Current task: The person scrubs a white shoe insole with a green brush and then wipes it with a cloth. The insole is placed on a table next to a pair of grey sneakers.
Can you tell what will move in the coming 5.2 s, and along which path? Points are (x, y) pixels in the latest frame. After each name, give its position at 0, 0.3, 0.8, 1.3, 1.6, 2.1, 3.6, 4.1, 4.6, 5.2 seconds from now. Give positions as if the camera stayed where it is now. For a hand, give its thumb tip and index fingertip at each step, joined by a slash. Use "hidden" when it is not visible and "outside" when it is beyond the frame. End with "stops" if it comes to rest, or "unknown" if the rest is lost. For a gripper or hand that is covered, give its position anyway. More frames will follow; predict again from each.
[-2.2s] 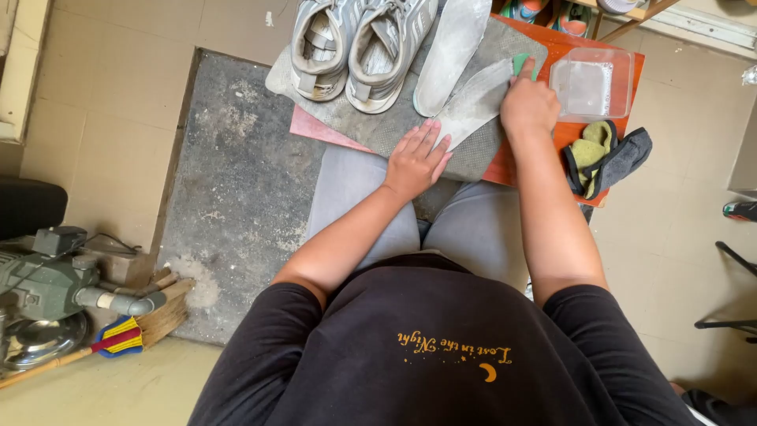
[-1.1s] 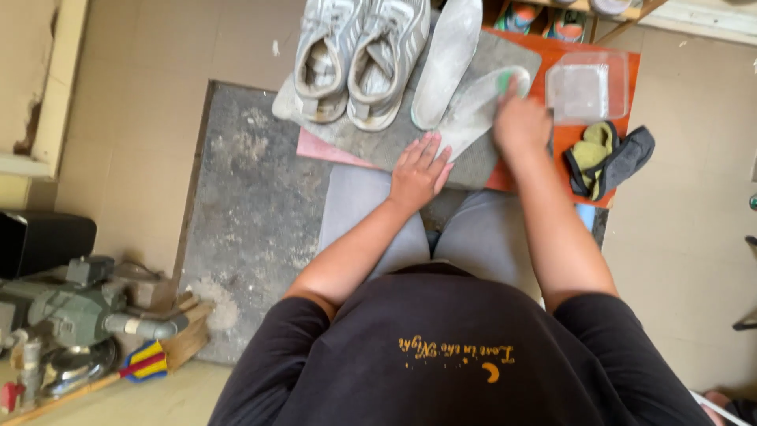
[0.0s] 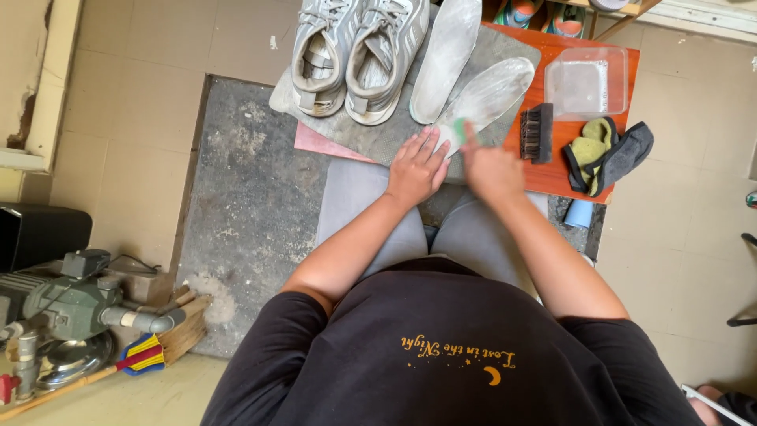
green scrub brush: (461, 130) (462, 136) (506, 110) (599, 79) (582, 71) (567, 74) (443, 114) (490, 92) stops
white shoe insole: (483, 104) (483, 103) (478, 103) (481, 85) (482, 82) (484, 85) (458, 119) stops
left hand: (449, 160)/(448, 143) (448, 160)/(449, 144) (444, 159)/(446, 144) (452, 147)/(462, 132) (450, 150)/(459, 129) (450, 149)/(462, 131) (426, 165)/(426, 149) stops
right hand: (465, 148)/(466, 125) (462, 154)/(463, 131) (505, 123)/(510, 98) (603, 93)/(608, 85) (591, 84)/(598, 89) (572, 86)/(585, 89) (449, 133)/(445, 113) (486, 108)/(495, 90) (490, 104)/(503, 83) (492, 103)/(499, 84)

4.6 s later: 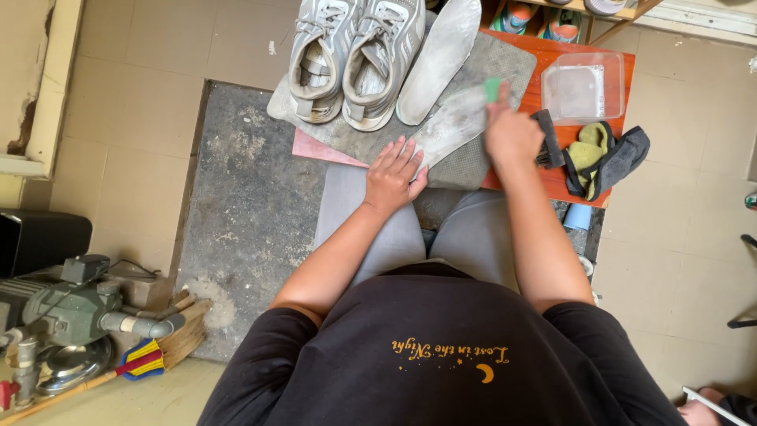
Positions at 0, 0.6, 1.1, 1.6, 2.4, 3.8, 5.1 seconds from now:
green scrub brush: (493, 91) (492, 93) (449, 115) (483, 104) (474, 115) (459, 129) (458, 124)
right hand: (489, 108)/(502, 87) (490, 107)/(498, 88) (453, 132)/(453, 108) (479, 120)/(489, 97) (473, 134)/(480, 110) (456, 147)/(464, 121) (458, 142)/(463, 117)

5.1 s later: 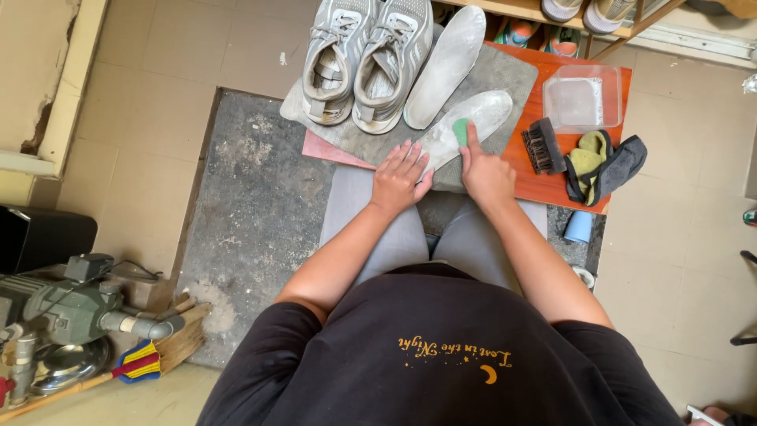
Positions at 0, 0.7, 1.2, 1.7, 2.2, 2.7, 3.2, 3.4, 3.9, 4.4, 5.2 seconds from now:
green scrub brush: (462, 131) (478, 125) (488, 112) (473, 100) (478, 78) (479, 78) (444, 105) (443, 104) (474, 86) (463, 108) (445, 128)
white shoe insole: (461, 131) (459, 132) (463, 128) (485, 83) stops
left hand: (433, 170)/(429, 156) (431, 171)/(428, 157) (440, 181)/(429, 133) (462, 125)/(439, 92) (461, 129)/(436, 92) (460, 128)/(429, 82) (456, 132)/(426, 84) (455, 134)/(426, 83) (465, 141)/(428, 82) (470, 159)/(437, 82) (457, 146)/(438, 91)
right hand: (462, 148)/(467, 125) (477, 143)/(484, 120) (488, 128)/(500, 107) (474, 115)/(481, 89) (472, 94)/(472, 74) (480, 86)/(484, 67) (452, 119)/(445, 103) (451, 114)/(444, 97) (475, 93)/(481, 74) (464, 118)/(464, 104) (447, 138)/(442, 127)

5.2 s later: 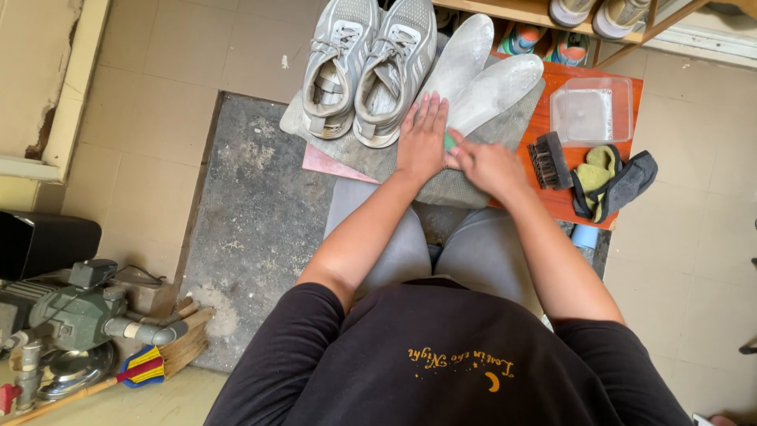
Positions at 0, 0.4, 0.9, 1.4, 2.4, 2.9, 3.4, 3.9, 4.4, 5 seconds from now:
green scrub brush: (451, 141) (478, 113) (446, 137) (484, 94) (479, 92) (456, 110) (482, 90) (440, 112) (493, 84) (496, 83)
white shoe insole: (491, 96) (489, 93) (488, 96) (489, 93) (478, 109) (461, 119) (457, 123) (461, 119) stops
left hand: (463, 157)/(444, 101) (476, 173)/(439, 91) (460, 155)/(437, 94) (476, 172)/(436, 90) (459, 152)/(435, 103) (440, 163)/(429, 150) stops
right hand: (453, 151)/(448, 139) (475, 125)/(475, 115) (448, 143)/(441, 126) (484, 100)/(492, 82) (479, 104)/(481, 84) (461, 123)/(462, 95) (481, 98)/(491, 73) (448, 124)/(443, 103) (486, 100)/(486, 83) (496, 85)/(505, 70)

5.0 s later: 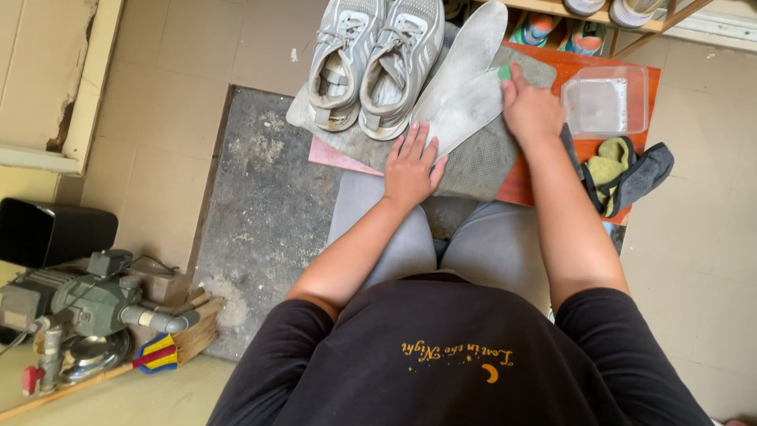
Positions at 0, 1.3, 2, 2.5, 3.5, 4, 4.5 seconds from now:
green scrub brush: (505, 75) (511, 79) (501, 91) (511, 85) (483, 112) (460, 122) (492, 87)
right hand: (505, 77)/(515, 62) (511, 88)/(519, 69) (499, 102)/(513, 79) (509, 91)/(525, 73) (482, 122)/(487, 103) (461, 133)/(464, 112) (490, 95)/(503, 72)

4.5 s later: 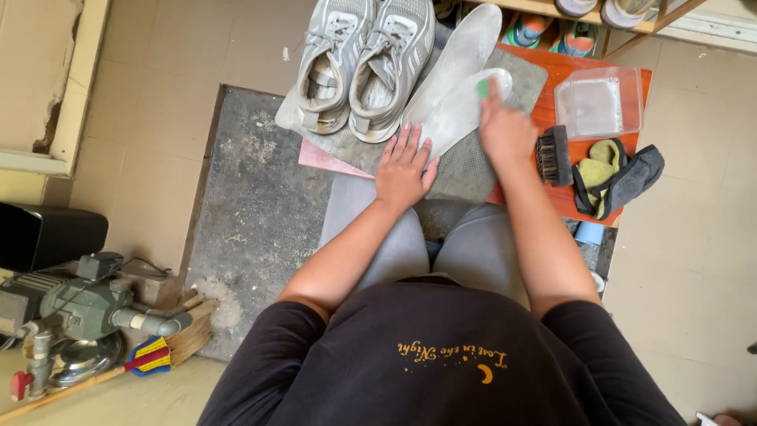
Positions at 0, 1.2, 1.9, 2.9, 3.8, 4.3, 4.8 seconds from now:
green scrub brush: (484, 90) (465, 87) (481, 81) (499, 74) (468, 97) (499, 74) (458, 100)
right hand: (482, 98)/(495, 75) (464, 101)/(464, 78) (480, 88)/(492, 63) (498, 82)/(509, 60) (469, 106)/(475, 81) (495, 80)/(512, 59) (455, 110)/(467, 84)

